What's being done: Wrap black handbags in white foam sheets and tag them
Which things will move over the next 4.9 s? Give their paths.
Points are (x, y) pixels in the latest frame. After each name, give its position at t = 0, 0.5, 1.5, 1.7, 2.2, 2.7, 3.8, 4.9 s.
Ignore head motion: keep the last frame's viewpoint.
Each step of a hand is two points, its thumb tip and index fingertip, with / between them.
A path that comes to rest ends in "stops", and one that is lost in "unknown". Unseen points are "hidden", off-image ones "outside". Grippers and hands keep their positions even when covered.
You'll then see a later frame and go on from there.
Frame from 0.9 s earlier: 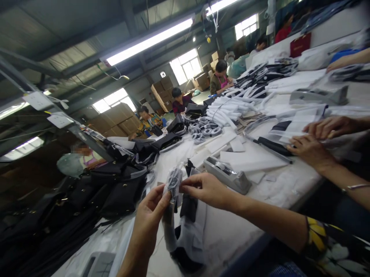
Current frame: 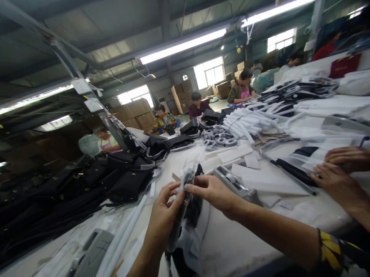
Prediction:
black handbag wrapped in white foam: (187, 222) (186, 222) (187, 224) (188, 229) (194, 229) (189, 226) hidden (191, 230)
white paper strip: (177, 178) (168, 182) (173, 191) (171, 193) (182, 196) (177, 194) hidden (185, 200)
left hand: (183, 191)/(179, 182) (181, 188)/(159, 172) (177, 195)/(173, 186) (176, 197)/(175, 191) (180, 208)/(176, 189) (180, 198)/(172, 187) unknown
right hand: (185, 187)/(186, 192) (187, 184)/(183, 193) (181, 192)/(178, 188) (180, 193)/(181, 193) (183, 192)/(185, 197) (181, 200)/(180, 195) (256, 195)/(256, 201) (190, 205)/(194, 215)

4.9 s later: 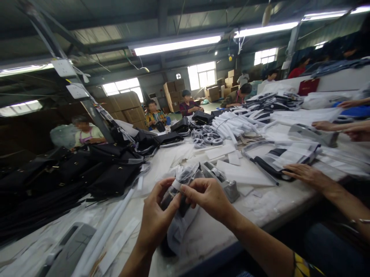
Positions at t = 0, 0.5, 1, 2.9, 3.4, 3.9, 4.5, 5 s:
black handbag wrapped in white foam: (181, 209) (182, 205) (184, 202) (181, 203) hidden hidden (186, 203) (186, 204)
white paper strip: (176, 185) (177, 185) (179, 186) (181, 190) hidden hidden (190, 180) (190, 179)
left hand: (180, 193)/(174, 181) (181, 189)/(173, 180) (185, 187)/(175, 179) (148, 204)/(158, 202) unknown
right hand: (181, 188)/(183, 198) (181, 187)/(183, 193) (180, 187)/(185, 197) (207, 198)/(206, 186) (202, 210)/(198, 191) (229, 209)/(222, 202) (225, 211)/(223, 203) (224, 208)/(222, 202)

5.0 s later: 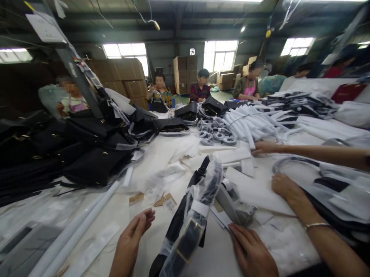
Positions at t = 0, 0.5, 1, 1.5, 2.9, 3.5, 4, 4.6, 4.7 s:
left hand: (144, 215)/(150, 211) (157, 185)/(157, 187) (157, 197)/(156, 196) (169, 198)/(168, 196) unknown
right hand: (233, 239)/(229, 227) (235, 237)/(229, 226) (226, 251)/(217, 240) (225, 260)/(214, 250) (286, 217)/(235, 172) unknown

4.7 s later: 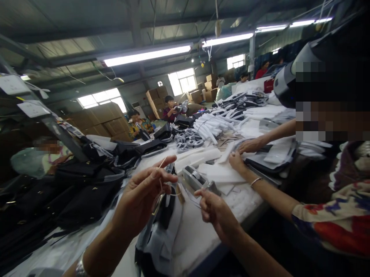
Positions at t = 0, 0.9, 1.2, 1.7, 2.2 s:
paper hang tag with string: (180, 195) hidden hidden hidden (177, 246)
left hand: (160, 170)/(168, 178) (134, 217)/(140, 214) (152, 228)/(156, 224) (140, 225)/(145, 226) (128, 231)/(132, 223)
right hand: (201, 189)/(196, 195) (172, 225)/(170, 229) (158, 220)/(158, 231) (158, 232)/(152, 221) (165, 250)/(164, 249)

